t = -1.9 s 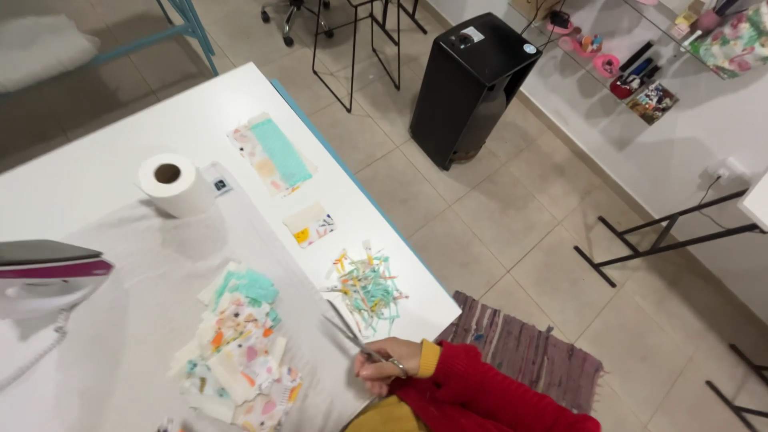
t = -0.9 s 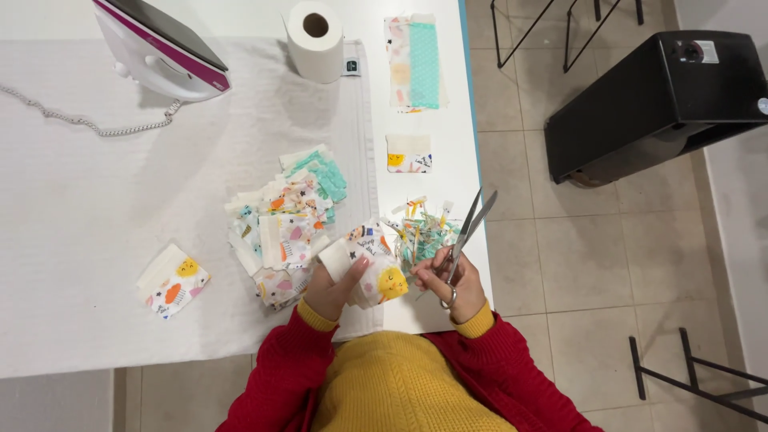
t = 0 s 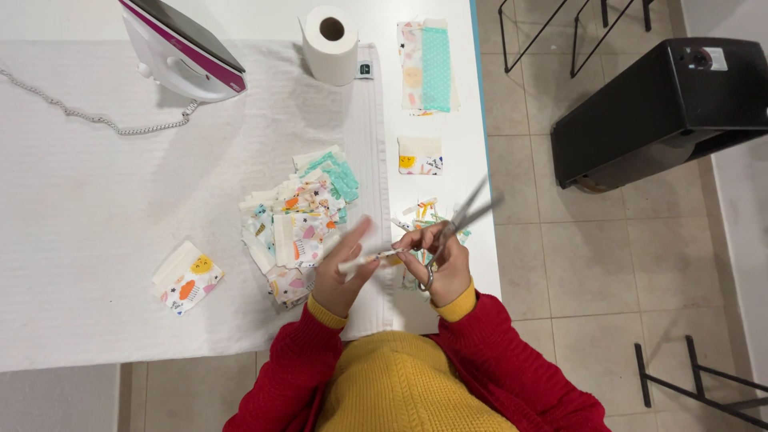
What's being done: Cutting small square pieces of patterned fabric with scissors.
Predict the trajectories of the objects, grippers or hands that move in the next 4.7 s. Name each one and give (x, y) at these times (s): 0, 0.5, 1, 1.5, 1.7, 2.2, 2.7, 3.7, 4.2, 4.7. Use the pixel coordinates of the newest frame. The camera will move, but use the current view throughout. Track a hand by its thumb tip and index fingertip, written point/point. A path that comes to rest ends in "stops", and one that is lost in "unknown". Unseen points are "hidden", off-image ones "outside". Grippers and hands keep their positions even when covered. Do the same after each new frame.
metal scissors: (446, 236) (404, 327) (439, 308) (435, 308) (436, 306) (436, 304) (435, 297) (460, 248) (424, 306) (415, 305)
fabric square with rainbow and sun print: (372, 258) (383, 253) (377, 255) (376, 256) (376, 256) (382, 267) (388, 269) (401, 272) (368, 239) (357, 232)
left hand: (377, 264)/(373, 234) (368, 260)/(382, 241) (364, 268)/(376, 248) (364, 266)/(380, 246) (365, 267)/(380, 246) (369, 275)/(385, 254) (372, 278)/(388, 261) (374, 292)/(397, 275) (366, 253)/(375, 238) (353, 243)/(364, 221)
right hand: (403, 258)/(425, 248) (398, 302)/(408, 304) (419, 348)/(428, 321) (417, 341)/(430, 326) (418, 339)/(436, 330) (421, 344)/(435, 329) (418, 330)/(434, 326) (437, 265)/(438, 257) (412, 343)/(417, 326) (399, 340)/(409, 323)

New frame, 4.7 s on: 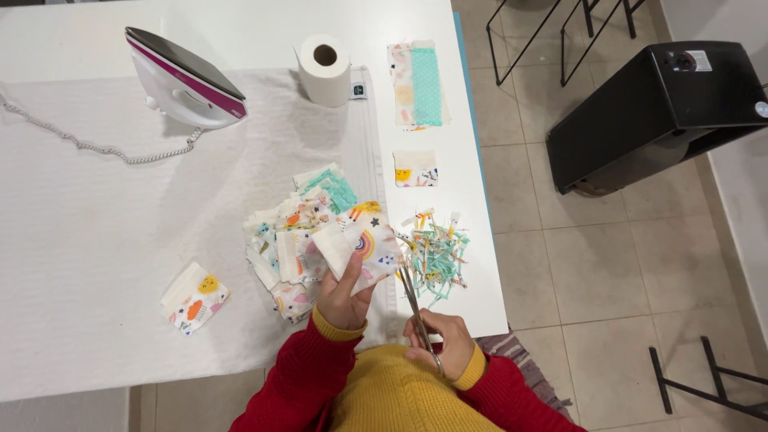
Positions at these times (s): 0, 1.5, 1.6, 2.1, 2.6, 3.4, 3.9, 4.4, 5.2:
metal scissors: (418, 317) (425, 301) (425, 301) (428, 295) (437, 293) (459, 288) (445, 289) (426, 286) (448, 257)
fabric square with rainbow and sun print: (358, 246) (371, 256) (374, 256) (389, 267) (403, 277) (305, 256) stops
fabric square with sun and orange cloud print: (194, 298) (194, 298) (194, 298) (194, 298) (194, 298) (194, 298) (211, 287) (216, 290) (364, 283)
left hand: (353, 257)/(363, 236) (369, 264)/(381, 248) (370, 265)/(381, 252) (383, 279)/(394, 274) (400, 288)/(409, 289) (239, 271)/(231, 257) (219, 278)/(207, 277) (214, 278)/(208, 273) (333, 285)/(340, 259)
right hand: (402, 352)/(412, 335) (407, 333)/(423, 329) (409, 335)/(423, 329) (410, 326)/(423, 319) (418, 321)/(432, 319) (446, 313)/(448, 321) (433, 311)/(436, 316) (415, 311)/(420, 313) (401, 291)/(422, 278)

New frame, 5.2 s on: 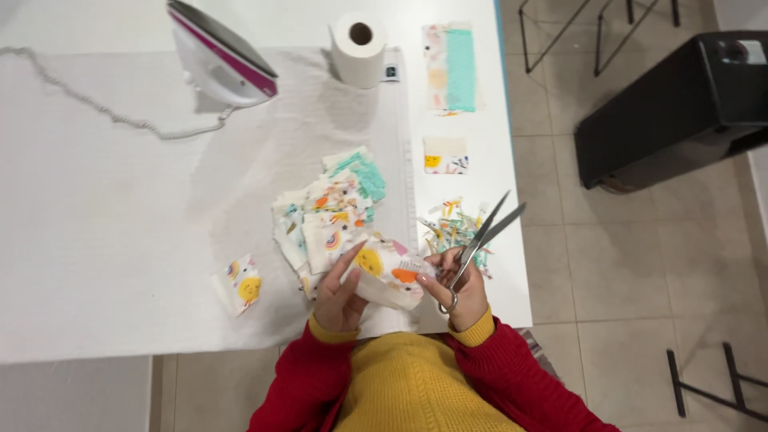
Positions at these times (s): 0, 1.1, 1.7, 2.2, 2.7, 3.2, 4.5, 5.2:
metal scissors: (473, 250) (442, 302) (449, 304) (451, 298) (460, 286) (479, 241) (441, 299) (446, 296)
fabric square with sun and orange cloud print: (389, 272) (394, 277) (400, 277) (411, 285) (406, 276) (439, 285) (391, 247) (394, 246)
left hand: (354, 272)/(361, 245) (373, 260)/(397, 251) (381, 260)/(404, 249) (392, 266)/(414, 259) (391, 261)/(402, 253) (435, 315)/(406, 240) (379, 245)/(390, 232) (382, 243)/(396, 230)
right hand: (422, 281)/(444, 269) (433, 348)/(439, 326) (438, 347)/(451, 335) (437, 334)/(449, 324) (448, 317)/(450, 312) (450, 269)/(452, 272) (427, 339)/(435, 317) (431, 336)/(446, 327)

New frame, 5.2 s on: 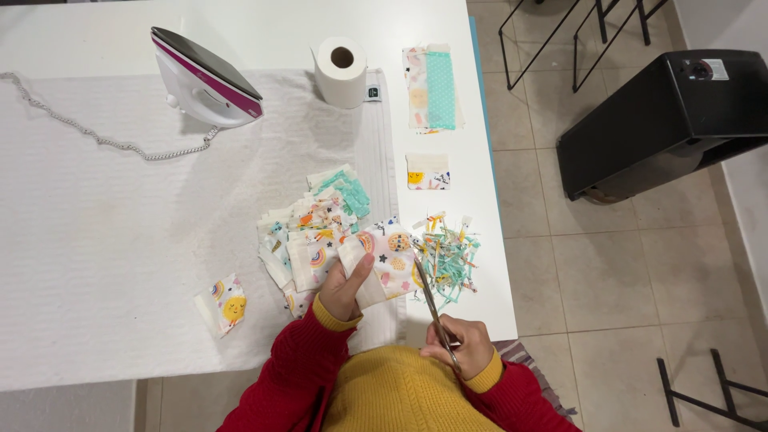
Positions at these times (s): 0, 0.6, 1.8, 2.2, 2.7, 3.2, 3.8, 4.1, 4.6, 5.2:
metal scissors: (433, 312) (430, 302) (447, 294) (464, 288) (451, 295) (429, 281) (453, 250) (462, 268) (463, 258) (466, 298)
fabric square with sun and orange cloud print: (379, 263) (391, 271) (408, 280) (321, 267) (320, 258) stops
fabric square with sun and balloon print: (221, 306) (221, 306) (221, 306) (221, 306) (228, 305) (317, 293) (377, 302) (368, 287) (394, 290) (385, 273)
left hand: (369, 261)/(382, 248) (376, 268)/(386, 252) (400, 278)/(407, 259) (315, 257)/(306, 239) (240, 294)/(218, 290) (297, 277)/(292, 256) (368, 292)/(374, 285) (368, 292)/(376, 281) (358, 303)/(361, 253) (385, 298)/(387, 269)
right hand: (420, 353)/(435, 344) (414, 341)/(425, 326) (432, 321)/(441, 325) (460, 305)/(450, 318) (444, 316)/(441, 325) (402, 313)/(413, 300) (407, 275)/(428, 269) (432, 287)/(439, 290) (421, 288)/(441, 283) (443, 327)/(449, 316)

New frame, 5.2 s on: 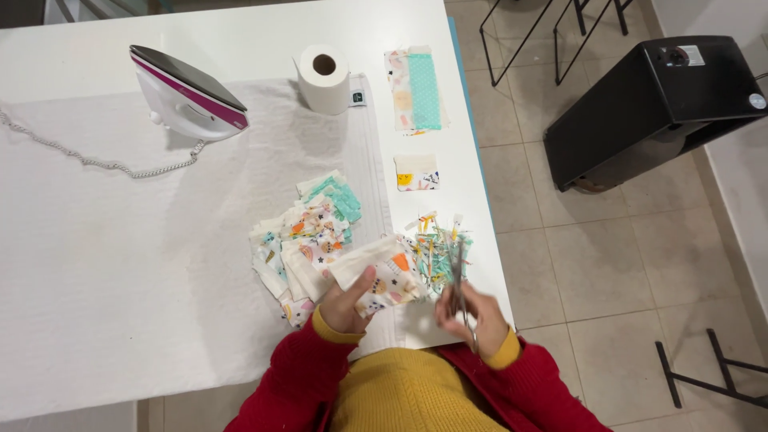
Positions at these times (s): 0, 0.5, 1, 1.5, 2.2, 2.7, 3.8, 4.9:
metal scissors: (460, 294) (437, 321) (435, 317) (435, 314) (436, 299) (441, 252) (430, 315) (432, 314)
fabric square with sun and balloon print: (378, 275) (378, 277) (379, 278) (388, 283) (392, 282) (395, 289) (379, 276) (385, 277)
left hand: (380, 300)/(381, 271) (377, 289)/(377, 263) (375, 278)/(385, 258) (382, 284)/(393, 266) (386, 284)/(396, 267) (382, 299)/(399, 280) (371, 269)/(385, 256) (373, 270)/(387, 259)
right hand: (439, 324)/(445, 314) (425, 369)/(430, 338) (422, 356)/(437, 345) (423, 360)/(436, 344) (425, 336)/(435, 333) (429, 279)/(431, 281) (418, 357)/(428, 335) (421, 354)/(437, 347)

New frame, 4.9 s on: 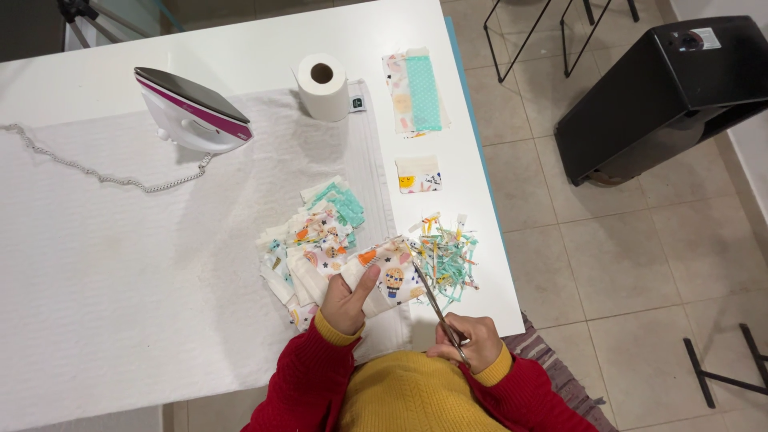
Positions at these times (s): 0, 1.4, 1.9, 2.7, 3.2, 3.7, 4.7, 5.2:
metal scissors: (438, 312) (437, 296) (438, 291) (493, 289) (486, 281) (487, 286) (238, 343) (238, 343)
fabric square with sun and balloon print: (384, 276) (396, 287) (401, 292) (406, 306) (427, 283) (353, 280) (214, 286) (158, 296)
left hand: (374, 270)/(388, 258) (390, 282)/(401, 270) (395, 286)/(407, 275) (398, 294)/(394, 293) (419, 279)/(417, 257) (345, 283)/(345, 269) (225, 320)/(228, 280) (176, 317)/(157, 278)
right hand: (429, 352)/(444, 345) (420, 338)/(442, 327) (422, 333)/(444, 324) (477, 310)/(480, 306) (474, 303)/(477, 286) (494, 316)/(497, 283) (217, 337)/(208, 318) (169, 325)/(158, 319)

